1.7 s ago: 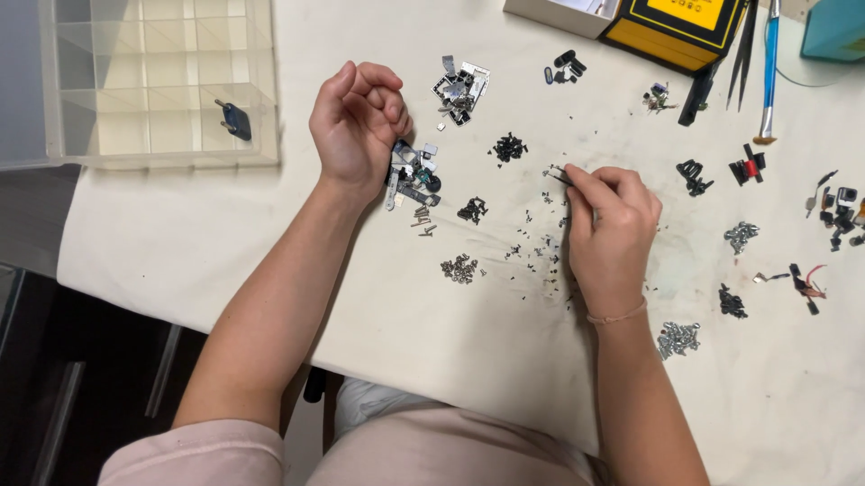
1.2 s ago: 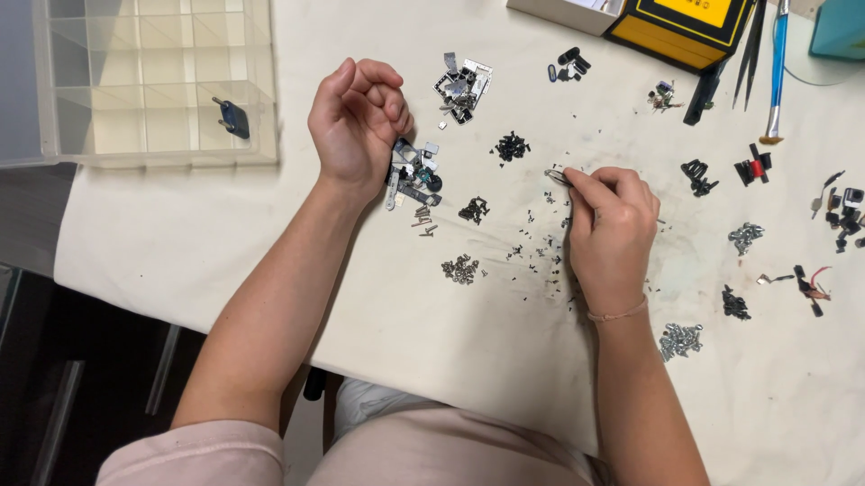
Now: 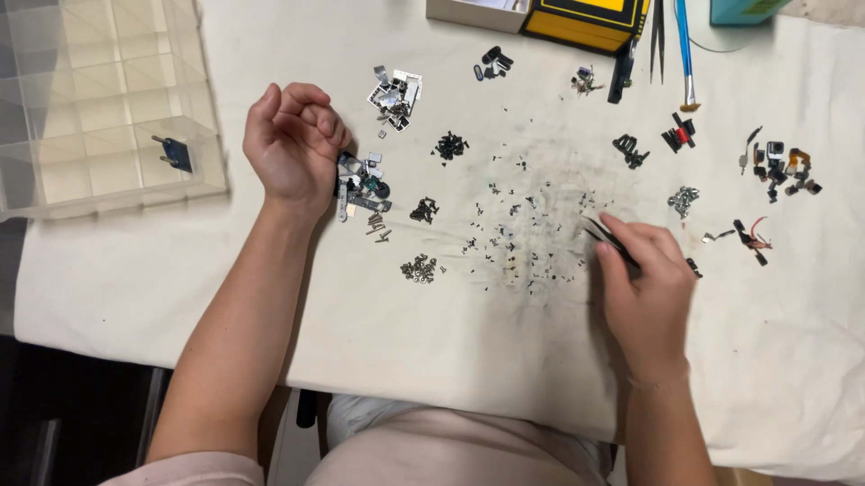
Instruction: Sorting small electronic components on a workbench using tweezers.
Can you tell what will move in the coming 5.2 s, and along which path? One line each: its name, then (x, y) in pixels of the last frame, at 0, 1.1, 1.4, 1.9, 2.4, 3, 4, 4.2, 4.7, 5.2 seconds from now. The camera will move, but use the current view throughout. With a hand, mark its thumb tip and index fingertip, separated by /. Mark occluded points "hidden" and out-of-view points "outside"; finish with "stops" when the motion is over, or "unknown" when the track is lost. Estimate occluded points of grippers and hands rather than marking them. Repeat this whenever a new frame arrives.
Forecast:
black curved-tip tweezers: (618, 247) (569, 200) (542, 188) (591, 246) (565, 284) (477, 302) (561, 177) stops
right hand: (605, 243)/(606, 216) (554, 187)/(548, 176) (547, 195)/(543, 183) (571, 233)/(568, 221) (559, 265)/(550, 252) (465, 296)/(464, 284) (547, 174)/(543, 160) (550, 175)/(545, 163) stops

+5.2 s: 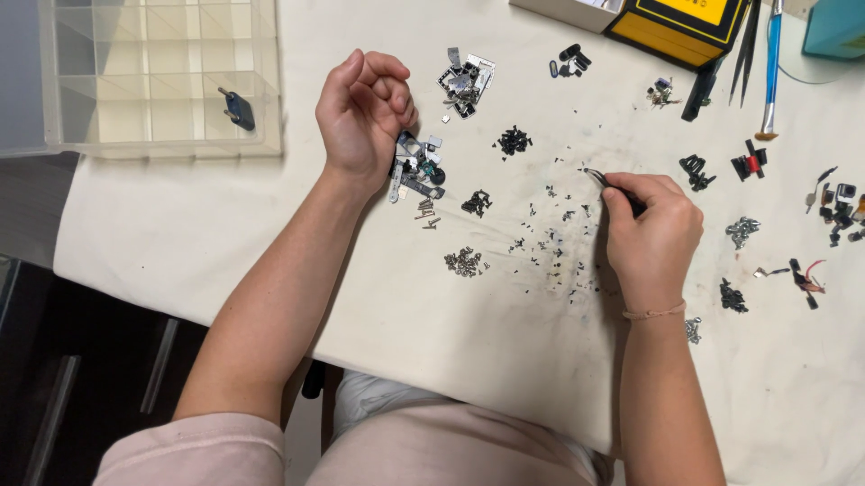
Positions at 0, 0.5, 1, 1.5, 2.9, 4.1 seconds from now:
black curved-tip tweezers: (626, 197) (556, 167) (711, 195) (693, 323) (598, 284) (626, 245)
right hand: (614, 189)/(606, 180) (540, 163)/(532, 152) (703, 202)/(722, 172) (679, 313)/(687, 293) (592, 273)/(590, 258) (615, 237)/(611, 224)

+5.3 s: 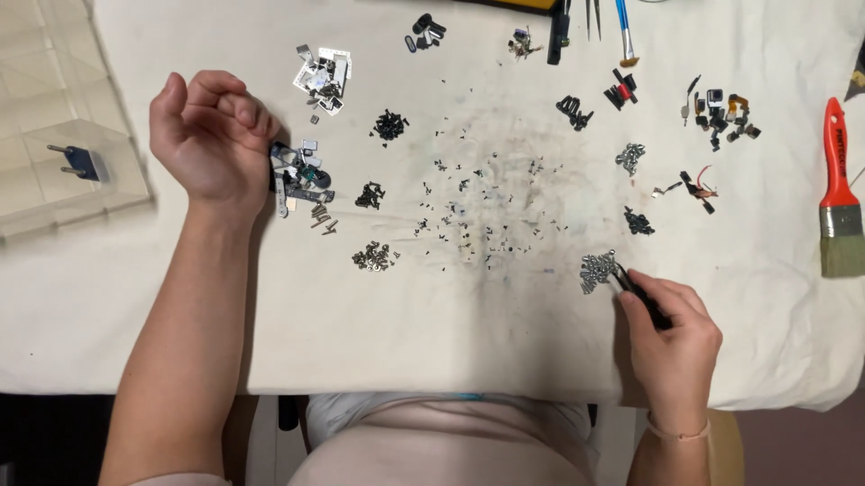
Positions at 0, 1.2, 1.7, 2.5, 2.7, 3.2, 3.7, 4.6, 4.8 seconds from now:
black curved-tip tweezers: (646, 301) (580, 206) (643, 291) (583, 189) (606, 203) (657, 290) (577, 185) (574, 193) (606, 207)
right hand: (627, 295)/(633, 275) (566, 184)/(565, 164) (633, 292)/(632, 279) (568, 185)/(562, 173) (586, 196)/(584, 183) (639, 287)/(640, 267) (560, 185)/(559, 165) (564, 192)/(560, 174) (591, 204)/(585, 194)

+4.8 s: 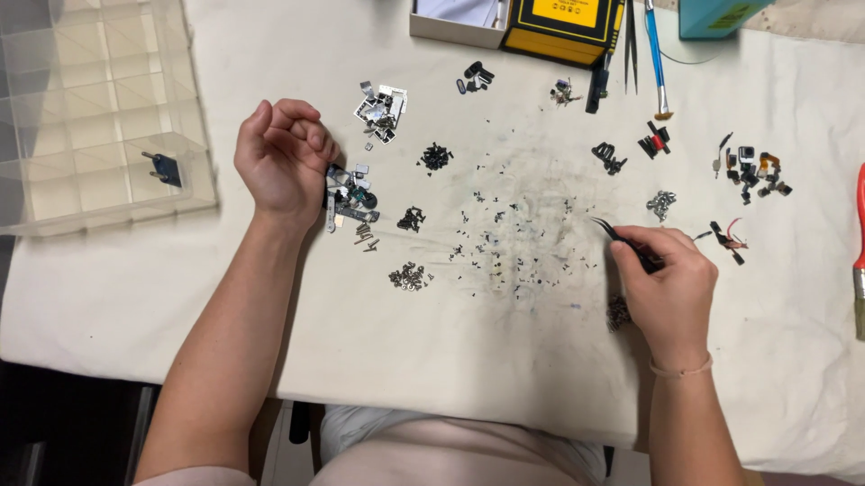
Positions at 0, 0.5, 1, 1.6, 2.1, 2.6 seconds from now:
black curved-tip tweezers: (637, 248) (614, 222) (630, 231) (672, 332) (606, 222) (604, 222)
right hand: (621, 244)/(617, 234) (604, 222)/(598, 206) (611, 225)/(607, 214) (653, 328)/(651, 313) (592, 220)/(588, 206) (595, 220)/(586, 210)

